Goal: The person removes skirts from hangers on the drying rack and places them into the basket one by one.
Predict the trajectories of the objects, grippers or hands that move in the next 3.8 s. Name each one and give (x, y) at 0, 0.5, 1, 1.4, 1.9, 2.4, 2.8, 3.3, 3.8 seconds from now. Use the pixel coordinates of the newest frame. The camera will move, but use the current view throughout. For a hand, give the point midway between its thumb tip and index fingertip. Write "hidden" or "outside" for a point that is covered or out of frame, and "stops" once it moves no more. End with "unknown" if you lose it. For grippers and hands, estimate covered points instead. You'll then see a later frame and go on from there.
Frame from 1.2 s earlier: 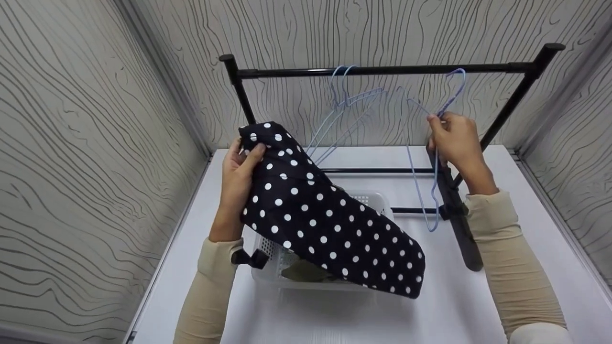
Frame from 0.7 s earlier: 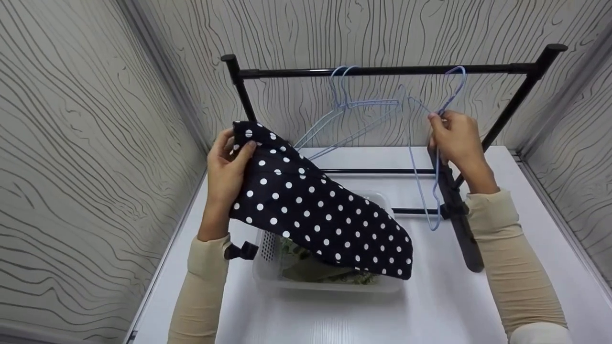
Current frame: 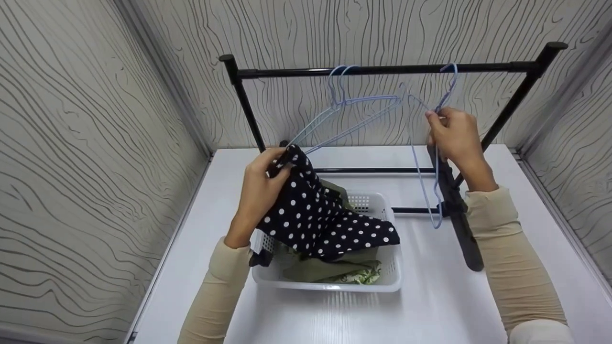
black polka-dot skirt: (316, 218) (327, 225) (337, 229) (310, 213) (316, 217) stops
left hand: (298, 166) (324, 187) (350, 213) (362, 231) (364, 244) (368, 250) (371, 254) (372, 253) (365, 245)
right hand: (433, 124) (432, 117) (435, 111) (433, 112) (427, 120) (430, 119) stops

